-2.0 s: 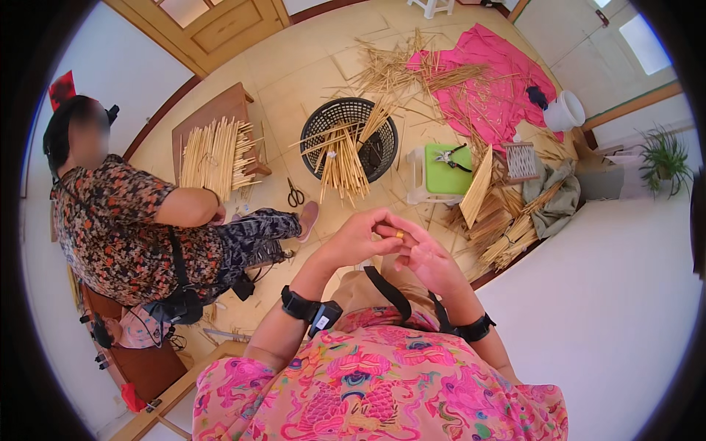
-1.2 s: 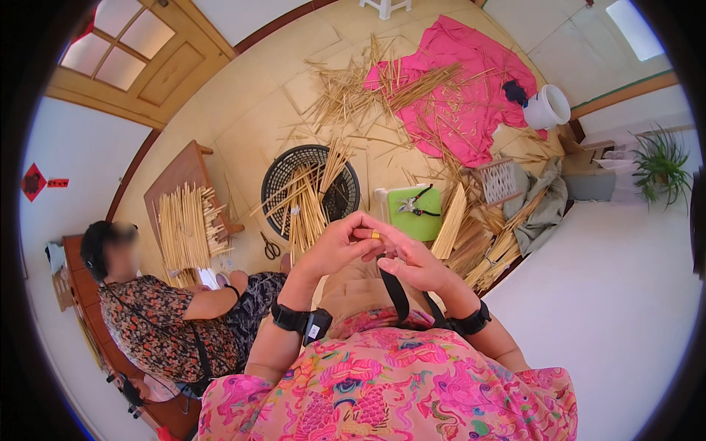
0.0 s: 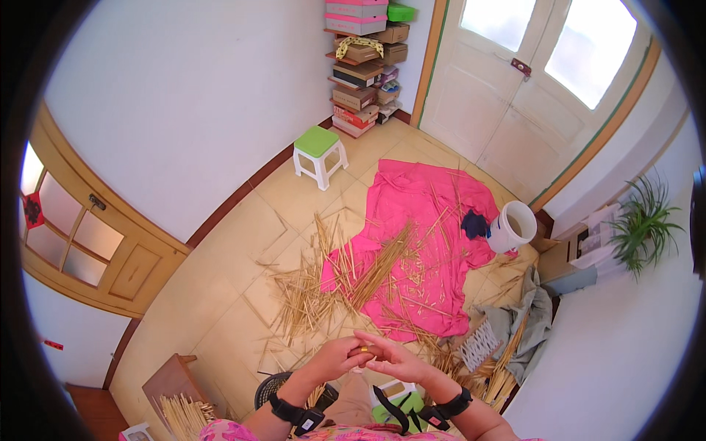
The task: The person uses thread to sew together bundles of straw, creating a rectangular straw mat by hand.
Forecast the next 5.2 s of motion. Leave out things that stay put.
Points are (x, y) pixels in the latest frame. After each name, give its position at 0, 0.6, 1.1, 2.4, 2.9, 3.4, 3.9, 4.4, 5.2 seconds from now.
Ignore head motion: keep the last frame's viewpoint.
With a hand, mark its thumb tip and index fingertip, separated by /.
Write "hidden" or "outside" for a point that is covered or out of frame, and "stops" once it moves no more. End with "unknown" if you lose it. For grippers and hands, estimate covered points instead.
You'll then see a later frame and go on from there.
yellow polka-dot cloth: (359, 44) (359, 44) (359, 44) (359, 44) (342, 52) (347, 46) (355, 44) (358, 46) (366, 59)
left hand: (367, 356)/(370, 347) (425, 289)/(426, 288) (381, 184)/(374, 180) (325, 130)/(320, 134) (352, 120)/(347, 126) (357, 118)/(352, 123) (358, 71)/(356, 74) (351, 58)/(350, 63) (360, 69)/(359, 72)
right hand: (367, 366)/(357, 332) (421, 297)/(421, 261) (466, 190)/(462, 182) (372, 52)/(376, 45) (362, 50)/(363, 46) (367, 51)/(366, 46) (368, 52)/(370, 51) (369, 56)/(370, 55) (372, 47)/(370, 49)

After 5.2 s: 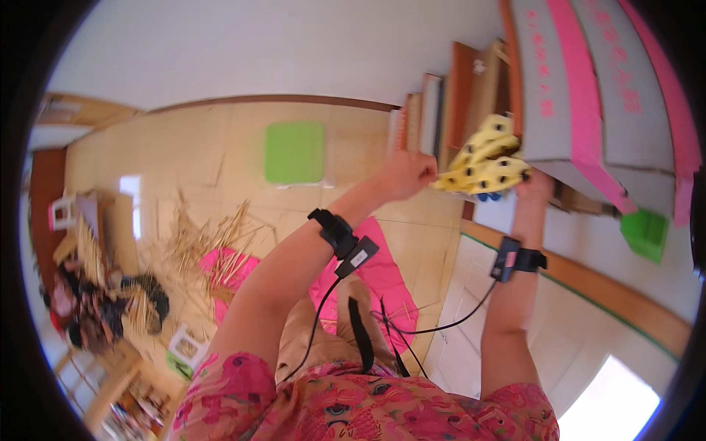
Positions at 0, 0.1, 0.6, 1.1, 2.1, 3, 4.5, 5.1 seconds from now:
yellow polka-dot cloth: (488, 163) (497, 153) (509, 177) (509, 177) hidden hidden hidden hidden
sewing needle: (437, 174) (413, 188) (256, 284) (151, 350) (79, 291) (48, 214) hidden hidden
left hand: (432, 178)/(428, 175) (396, 209)/(391, 207) (247, 313)/(245, 310) (153, 355)/(151, 355) (76, 297)/(78, 297) (46, 218)/(46, 218) (41, 216)/(41, 215) (62, 249)/(63, 249)
right hand: (542, 149)/(535, 143) (541, 150)/(540, 144) (455, 174)/(459, 166) (154, 349)/(151, 345) (84, 293)/(86, 295) (52, 214)/(53, 217) (43, 210)/(45, 211) (63, 230)/(65, 230)

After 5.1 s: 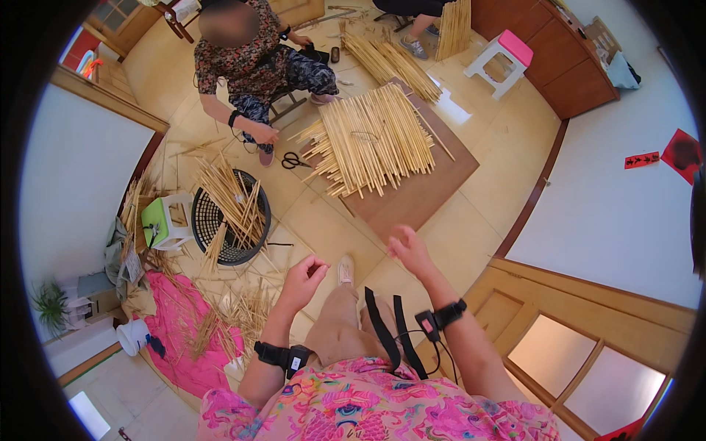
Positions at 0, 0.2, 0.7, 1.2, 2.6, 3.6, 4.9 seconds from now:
left hand: (327, 270)/(328, 270) (332, 259)/(333, 260) (319, 258)/(320, 259) (309, 243)/(310, 244) (301, 222)/(303, 226) (301, 217)/(302, 220) (295, 233)/(296, 236)
right hand: (390, 239)/(393, 228) (377, 166)/(384, 151) (355, 109)/(363, 93) (358, 109)/(359, 92) (365, 84)/(374, 92) (306, 103)/(303, 106) (268, 133)/(262, 143)

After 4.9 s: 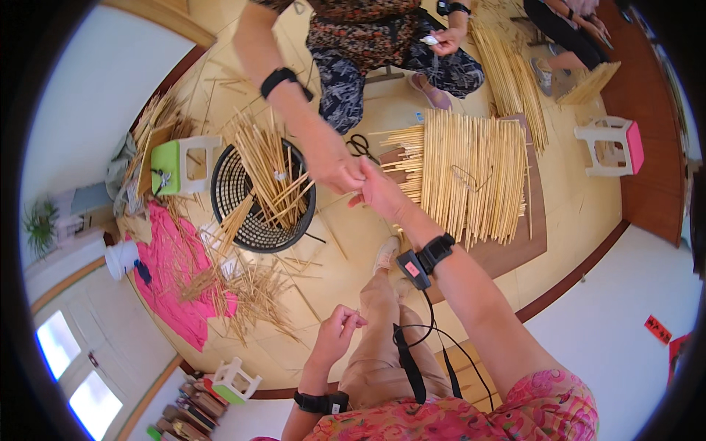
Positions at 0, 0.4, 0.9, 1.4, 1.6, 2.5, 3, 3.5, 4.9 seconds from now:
length of white thread: (360, 176) (406, 244) (284, 348) (133, 335) (124, 289) (106, 227) (72, 215) (85, 219) (160, 300)
sewing needle: (364, 321) (328, 352) (256, 405) hidden hidden hidden hidden hidden hidden
left hand: (356, 317)/(356, 318) (321, 356)/(323, 355) (245, 403)/(248, 402) (166, 387)/(166, 385) (145, 369)/(145, 367) (106, 282)/(108, 281) (74, 221)/(77, 211) (82, 213)/(86, 214) (175, 276)/(172, 275)
right hand: (361, 156)/(344, 164) (412, 215)/(412, 232) (278, 341)/(283, 348) (134, 340)/(142, 341) (125, 292)/(132, 295) (105, 224)/(108, 227) (69, 213)/(67, 214) (83, 225)/(81, 217) (152, 318)/(149, 315)

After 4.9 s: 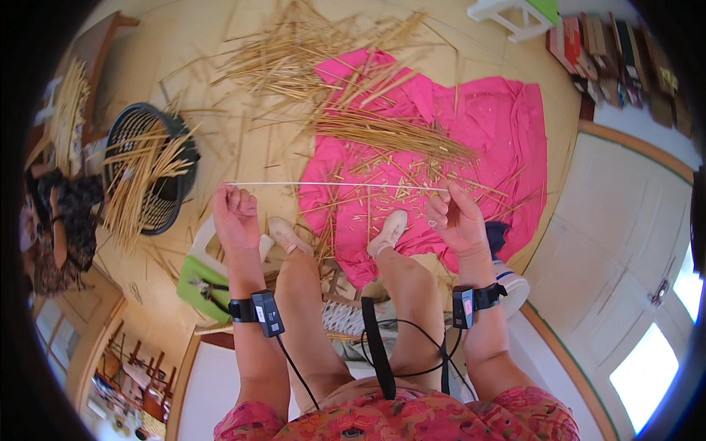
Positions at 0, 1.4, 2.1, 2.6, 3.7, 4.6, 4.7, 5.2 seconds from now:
length of white thread: (336, 184) (392, 257) (395, 265) (401, 265) (418, 272) (379, 237) (395, 252) (407, 268)
left hand: (219, 183)/(226, 190) (380, 246)/(377, 247) (397, 260)/(392, 260) (403, 262)/(398, 263) (410, 260)/(413, 256) (381, 235)/(390, 230) (390, 245)/(395, 239) (403, 266)/(408, 260)
right hand: (455, 184)/(450, 198) (400, 270)/(397, 269) (411, 249)/(422, 234) (402, 268)/(405, 264) (442, 276)/(441, 278) (418, 256)/(420, 248) (420, 256)/(428, 241) (405, 275)/(405, 269)

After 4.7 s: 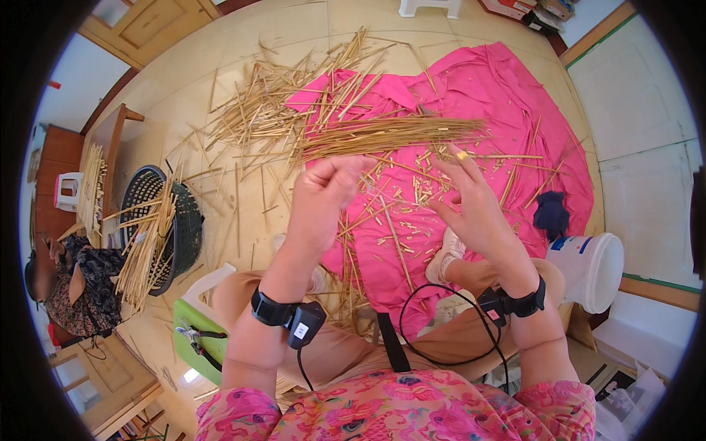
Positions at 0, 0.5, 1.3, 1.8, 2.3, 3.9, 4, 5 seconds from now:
length of white thread: (377, 182) (412, 205) (401, 210) (404, 209) (402, 214) (413, 203) stops
left hand: (356, 165)/(369, 164) (403, 205)/(409, 196) (398, 196)/(398, 218) (400, 212)/(397, 216) (398, 215)/(393, 213) (405, 201)/(404, 204) (405, 202)/(405, 204) (410, 209)/(415, 205)
right hand: (438, 202)/(434, 169) (410, 213)/(406, 205) (411, 216)/(411, 211) (416, 215)/(416, 210) (414, 219)/(414, 213) (419, 202)/(422, 201) (419, 202)/(422, 201) (421, 201)/(428, 204)

